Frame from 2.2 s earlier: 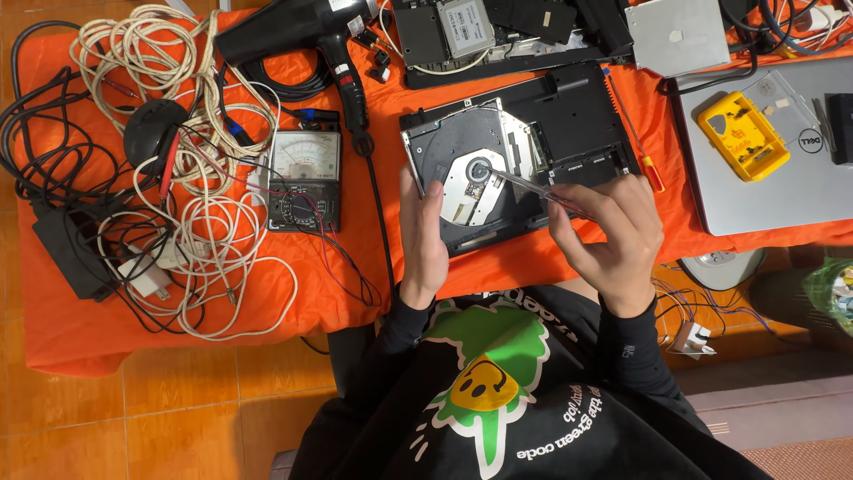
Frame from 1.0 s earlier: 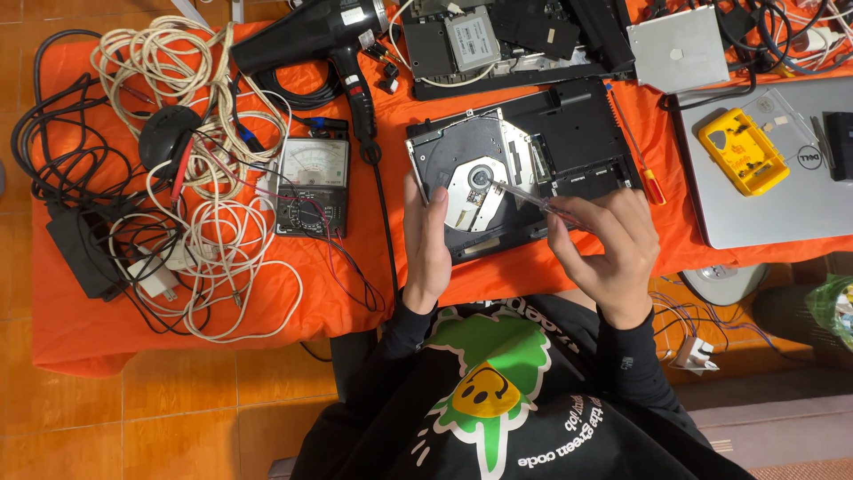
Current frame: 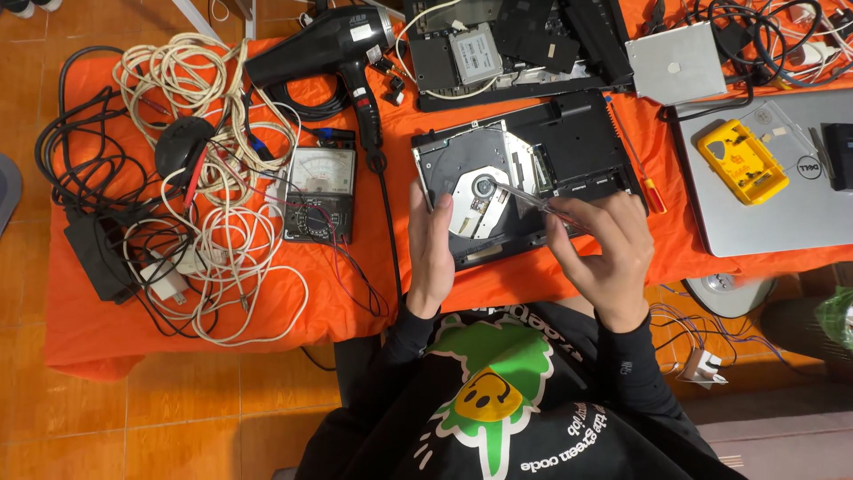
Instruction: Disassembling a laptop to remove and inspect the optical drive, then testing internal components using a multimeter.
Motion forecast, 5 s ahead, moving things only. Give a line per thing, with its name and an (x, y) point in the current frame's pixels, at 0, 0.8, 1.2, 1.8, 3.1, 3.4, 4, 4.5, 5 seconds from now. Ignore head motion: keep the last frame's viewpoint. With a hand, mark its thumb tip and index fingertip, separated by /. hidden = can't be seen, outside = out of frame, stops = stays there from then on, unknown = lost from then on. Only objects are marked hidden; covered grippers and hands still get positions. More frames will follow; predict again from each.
clear-handled tester screwdriver: (537, 203) (530, 212) (536, 205) (598, 149) (662, 179) stops
left hand: (444, 199)/(452, 175) (443, 199)/(447, 173) (446, 200)/(450, 171) (464, 199)/(451, 170) (459, 218)/(431, 174) (455, 223)/(435, 174) (461, 223)/(441, 176) (478, 226)/(451, 179) (485, 236)/(451, 177)
right hand: (555, 215)/(559, 203) (553, 226)/(557, 213) (557, 222)/(564, 210) (631, 184)/(630, 169) (484, 215)/(531, 154) (484, 223)/(535, 155) (488, 225)/(538, 152) (491, 216)/(533, 171) (503, 208)/(540, 173)

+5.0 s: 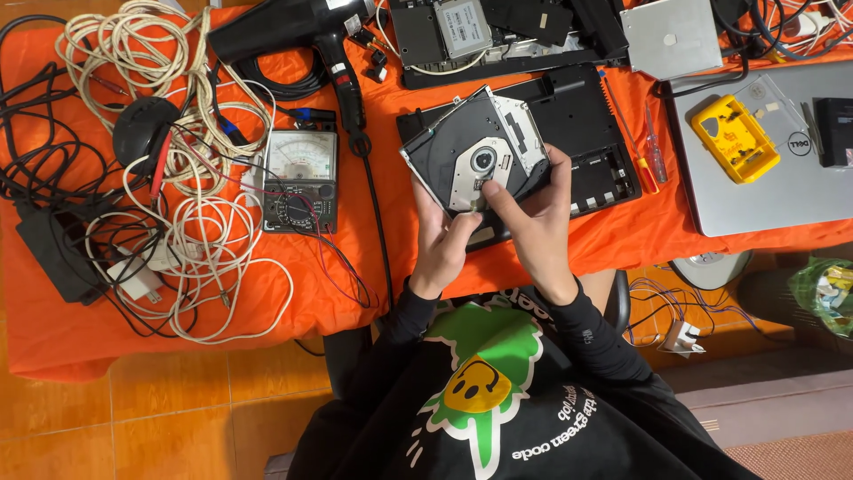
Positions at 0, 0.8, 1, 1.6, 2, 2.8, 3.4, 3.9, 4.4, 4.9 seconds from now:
slim optical disc drive: (475, 153) (478, 152) (481, 154) (481, 153) (483, 155) (474, 159) (473, 161) (464, 161) (462, 157) (449, 154)
left hand: (471, 215)/(434, 151) (469, 220)/(436, 148) (476, 222)/(440, 155) (475, 219)/(440, 152) (477, 216)/(448, 152) (473, 197)/(444, 149) (474, 196)/(445, 142) (466, 185)/(440, 148) (467, 186)/(439, 143) (459, 193)/(425, 150)
right hand: (490, 185)/(529, 146) (482, 209)/(537, 138) (486, 193)/(539, 142) (493, 184)/(534, 143) (489, 193)/(535, 148) (511, 184)/(520, 161) (513, 190)/(521, 166) (507, 194)/(513, 164) (525, 179)/(523, 150) (502, 310)/(480, 330)

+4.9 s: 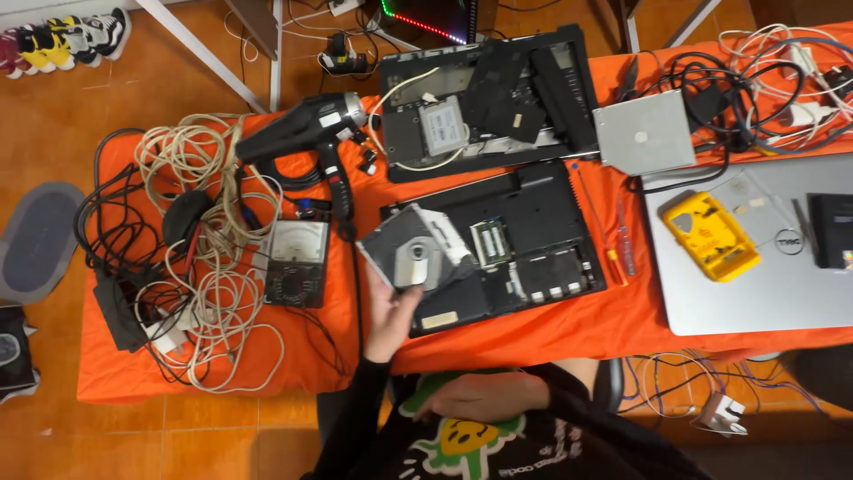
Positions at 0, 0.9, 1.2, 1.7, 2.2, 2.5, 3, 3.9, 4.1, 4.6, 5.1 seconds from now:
slim optical disc drive: (416, 249) (424, 259) (439, 253) (434, 253) (458, 268) (447, 276) (446, 265) stops
left hand: (417, 288)/(391, 248) (422, 291)/(385, 246) (437, 283)/(400, 236) (437, 273)/(392, 241) (458, 282)/(398, 248) (447, 296)/(395, 255) (459, 326)/(429, 281) (455, 315)/(438, 296) (455, 316)/(435, 300) (276, 277)/(252, 258) (199, 247)/(186, 241)
right hand: (436, 406)/(421, 419) (535, 404)/(515, 407) (541, 409)/(527, 409) (509, 382)/(486, 378) (552, 264)/(543, 250) (549, 282)/(540, 269) (542, 269)/(532, 256) (526, 278)/(516, 268) (527, 280)/(516, 269) (533, 282)/(523, 271) (534, 280)/(522, 269)

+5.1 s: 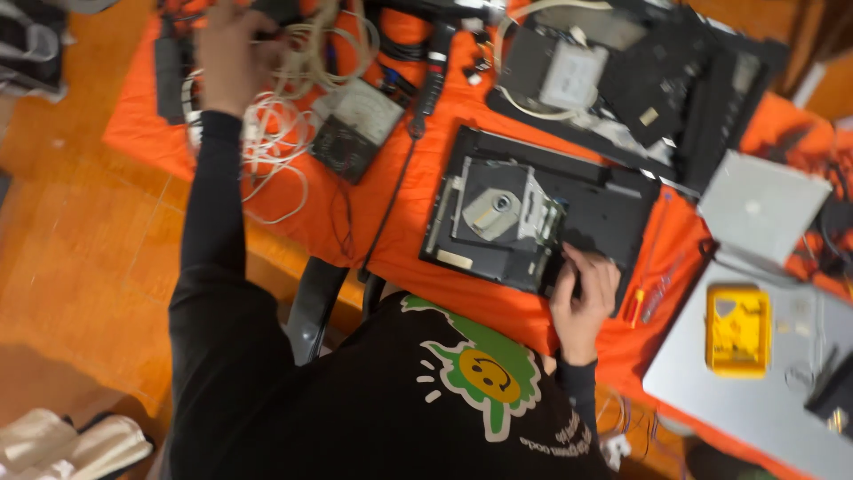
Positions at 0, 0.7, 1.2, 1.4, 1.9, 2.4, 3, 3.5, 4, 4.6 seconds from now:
red multimeter probe: hidden (499, 148) (454, 172) (462, 168) (527, 177) (571, 213) (564, 222) (558, 219) (550, 221) (558, 226)
black multimeter probe: hidden (487, 162) (446, 174) (454, 171) (514, 167) (483, 168) (479, 181) (478, 199) (481, 198) (498, 193)
left hand: (275, 49)/(265, 36) (485, 165)/(497, 164) (437, 166)/(464, 173) (448, 163)/(471, 165) (529, 175)/(530, 161) (508, 174)/(503, 167) (498, 194)/(497, 182) (487, 202)/(487, 198) (492, 204)/(492, 198) (510, 213)/(512, 205)
right hand: (574, 261)/(571, 247) (502, 211)/(512, 186) (490, 217)/(522, 166) (499, 210)/(521, 166) (517, 202)/(529, 181) (554, 192)/(557, 188) (539, 214)/(539, 199) (541, 208)/(524, 215) (535, 210)/(519, 218) (536, 215)/(525, 219)

